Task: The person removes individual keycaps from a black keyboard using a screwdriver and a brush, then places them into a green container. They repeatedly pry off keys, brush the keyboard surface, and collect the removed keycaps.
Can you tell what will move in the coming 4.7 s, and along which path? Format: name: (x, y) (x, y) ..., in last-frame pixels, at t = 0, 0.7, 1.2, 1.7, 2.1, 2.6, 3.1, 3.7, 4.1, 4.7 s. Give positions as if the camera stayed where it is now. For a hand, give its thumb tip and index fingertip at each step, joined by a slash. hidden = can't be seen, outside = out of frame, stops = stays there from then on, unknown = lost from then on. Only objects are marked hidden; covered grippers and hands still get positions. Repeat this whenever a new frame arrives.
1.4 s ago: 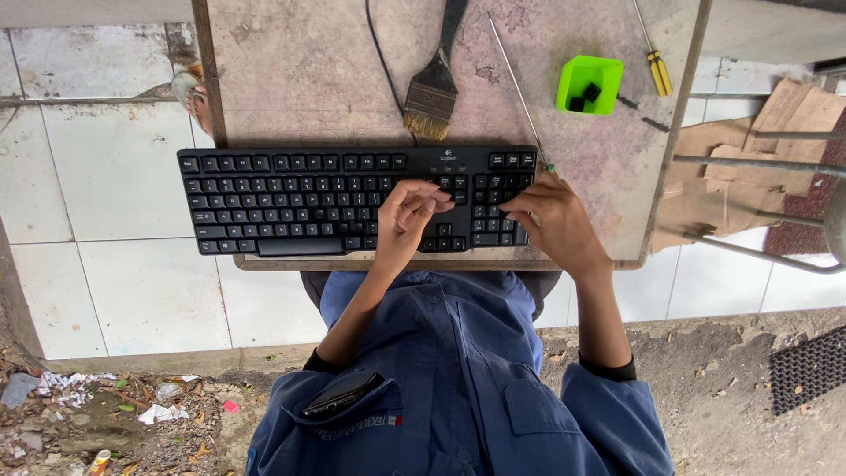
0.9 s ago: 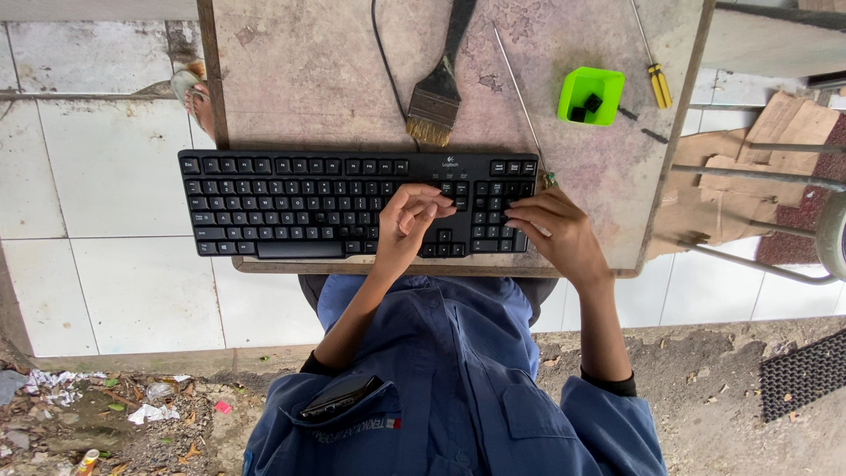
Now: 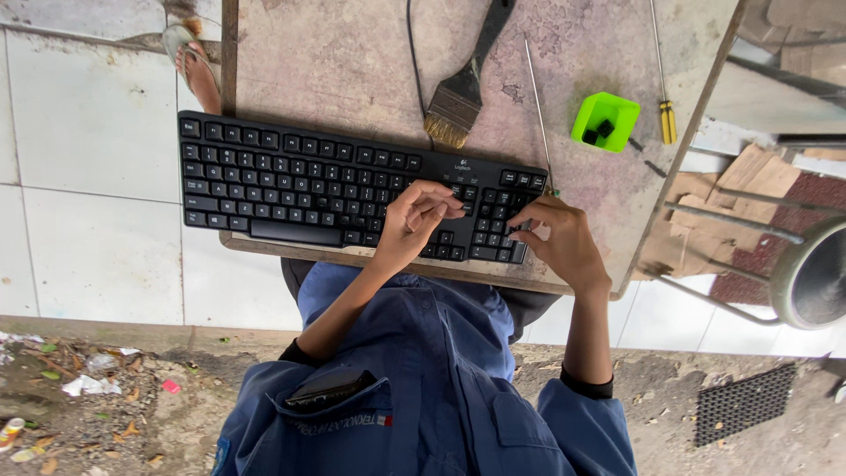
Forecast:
black-handled paintbrush: (463, 85) (463, 85) (463, 85) (463, 85) (463, 85) (476, 78) (503, 175) (503, 116) (468, 90) (468, 90)
black keycap: (590, 136) (590, 136) (597, 134) (605, 132) (443, 196) (420, 171) (429, 187) (425, 180) (432, 181) (502, 184)
left hand: (444, 206)/(453, 195) (443, 212)/(450, 203) (443, 206)/(450, 201) (441, 203)/(451, 195) (439, 196)/(447, 180) (429, 189)/(428, 156) (437, 197)/(442, 175) (435, 190)/(433, 174) (438, 187)/(442, 179) (439, 184)/(458, 181)
right hand: (514, 236)/(512, 226) (504, 239)/(517, 225) (598, 149)/(603, 143) (604, 133)/(606, 128) (449, 199)/(446, 184) (458, 108)/(474, 92) (484, 186)/(501, 144) (499, 131)/(512, 108) (448, 176)/(441, 154) (503, 188)/(506, 174)

